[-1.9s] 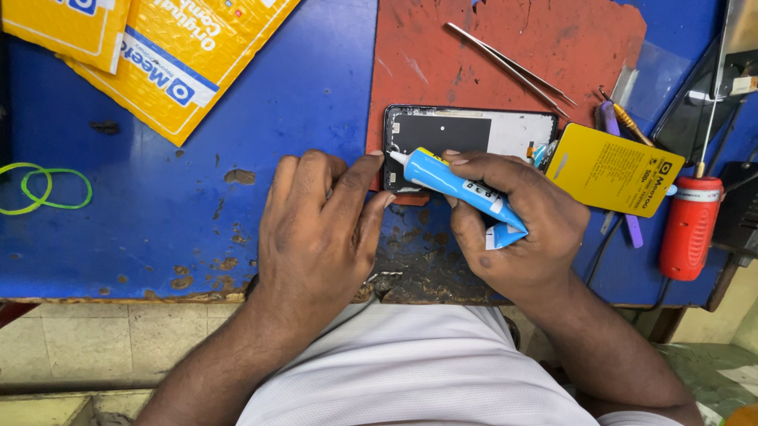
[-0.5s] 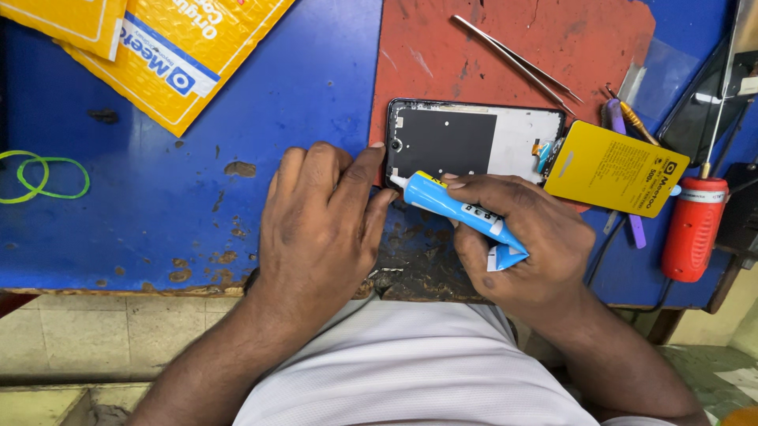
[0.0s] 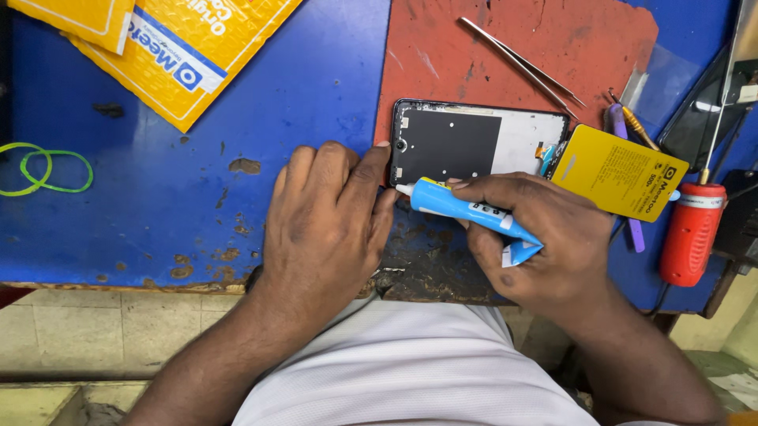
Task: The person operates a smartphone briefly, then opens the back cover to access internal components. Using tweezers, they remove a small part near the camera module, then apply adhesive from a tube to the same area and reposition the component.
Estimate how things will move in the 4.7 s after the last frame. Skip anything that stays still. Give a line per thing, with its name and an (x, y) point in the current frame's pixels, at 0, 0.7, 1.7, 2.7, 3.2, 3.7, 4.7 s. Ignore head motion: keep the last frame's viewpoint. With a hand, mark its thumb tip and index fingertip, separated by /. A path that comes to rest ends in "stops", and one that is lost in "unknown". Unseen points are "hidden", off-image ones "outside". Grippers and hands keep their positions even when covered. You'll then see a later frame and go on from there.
blue and white glue tube: (474, 211) (487, 194) (565, 195) (615, 206) (659, 210) outside (744, 271)
phone screen with yellow backing: (618, 173) (618, 173) (618, 173) (618, 173) (618, 173) (618, 173) outside
small white glue cap with pin: hidden hidden hidden (374, 180) (382, 196) hidden hidden
left hand: (392, 198)/(383, 147) (391, 198)/(380, 151) (393, 206)/(435, 162) (398, 200)/(442, 160) (386, 204)/(432, 162) (626, 182)/(661, 174) (623, 244)/(738, 140)
right hand: (467, 211)/(467, 187) (491, 206)/(474, 177) (575, 210)/(560, 176) (621, 220)/(607, 191) (674, 235)/(666, 198) outside (738, 278)/outside

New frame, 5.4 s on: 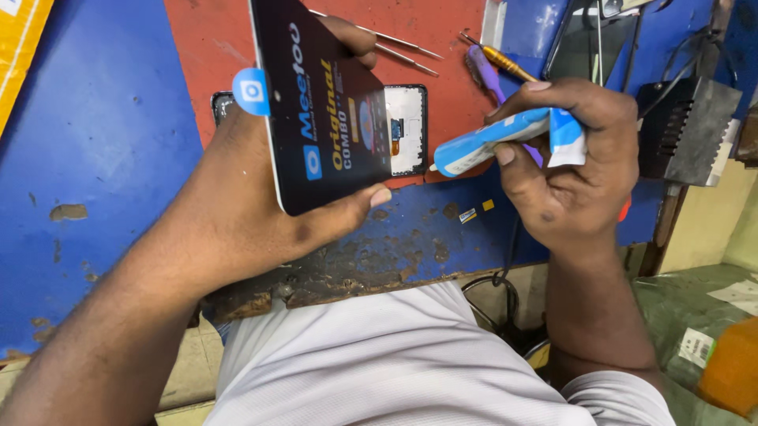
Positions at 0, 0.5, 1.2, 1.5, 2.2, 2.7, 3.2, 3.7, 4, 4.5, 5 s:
blue and white glue tube: (503, 136) (488, 134) (476, 96) (476, 69) (458, 52) outside (686, 34) outside outside outside outside
phone screen with yellow backing: (322, 109) (327, 109) (318, 112) (324, 113) (329, 116) (334, 114) (538, 132) (525, 133) (527, 137) (508, 145) (508, 145)
left hand: (383, 194)/(362, 53) (382, 193)/(365, 49) (377, 194)/(357, 60) (380, 197)/(358, 62) (376, 201)/(358, 66) (392, 205)/(377, 46) (460, 210)/(539, 57) (462, 175)/(497, 91) (461, 183)/(501, 102) (168, 71)/(258, 31) (87, 174)/(74, 140)
right hand: (498, 140)/(548, 103) (488, 136)/(525, 96) (495, 96)/(494, 64) (516, 80)/(503, 41) (492, 59)/(482, 16) outside (655, 51)/(686, 1) (748, 106)/outside (755, 98)/outside outside outside

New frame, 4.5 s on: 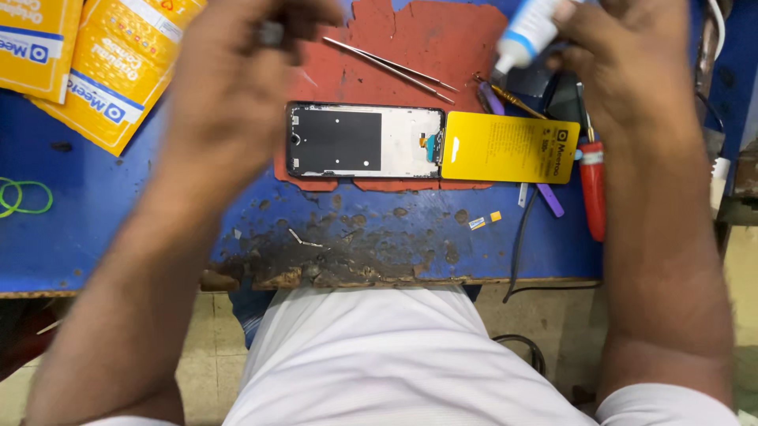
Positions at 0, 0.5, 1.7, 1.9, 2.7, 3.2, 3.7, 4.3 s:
blue and white glue tube: (535, 24) (431, 13) outside stops
metal tweezers: (388, 66) (388, 66) (340, 37) (342, 41) (338, 42) stops
small white glue cap with pin: (271, 33) hidden (226, 141) stops
left hand: (280, 47)/(333, 24) (203, 129)/(206, 100) (261, 187)/(265, 160) (263, 185)/(264, 160) (273, 196)/(273, 163) (283, 197)/(285, 160) (284, 197)/(287, 162) (276, 199)/(279, 163)
right hand: (564, 15)/outside (434, 34)/(441, 18) (318, 97)/(311, 74) (317, 105)/(311, 84) stops

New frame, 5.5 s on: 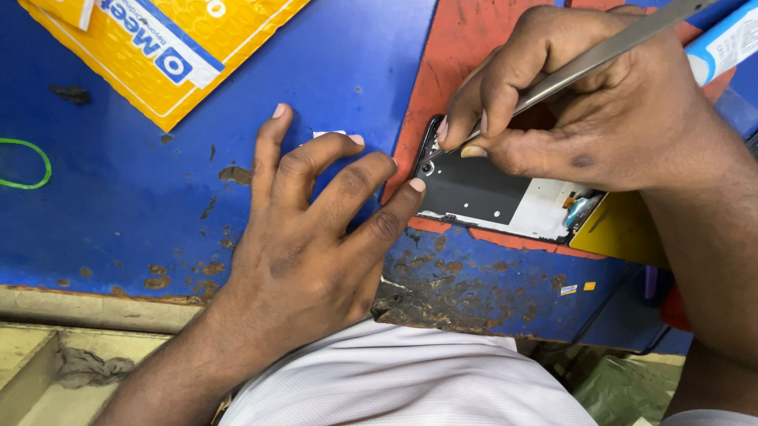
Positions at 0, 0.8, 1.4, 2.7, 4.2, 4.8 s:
metal tweezers: (571, 73) (619, 88) (566, 242) (547, 238) stops
left hand: (383, 230)/(411, 190) (377, 234)/(408, 193) (386, 233)/(415, 187) (385, 232)/(415, 190) (392, 228)/(410, 189) (362, 224)/(389, 189)
right hand: (486, 132)/(510, 122) (529, 115)/(552, 72) (496, 208)/(534, 203) (477, 196)/(510, 193) (471, 196)/(506, 194) (468, 194)/(507, 191)

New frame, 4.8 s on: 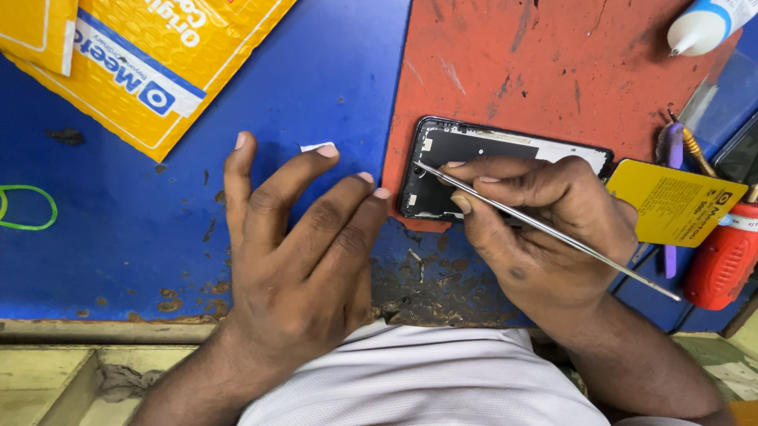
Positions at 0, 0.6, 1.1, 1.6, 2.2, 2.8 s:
metal tweezers: (547, 230) (548, 231) (548, 231) (547, 230) (545, 232) (566, 228)
left hand: (358, 230)/(381, 194) (372, 230)/(392, 197) (381, 234)/(404, 195) (382, 235)/(404, 196) (381, 232)/(405, 195) (374, 239)/(398, 205)
right hand: (462, 190)/(502, 185) (469, 197)/(501, 190) (470, 196)/(502, 188) (466, 192)/(499, 184) (465, 195)/(499, 189) (479, 196)/(520, 187)

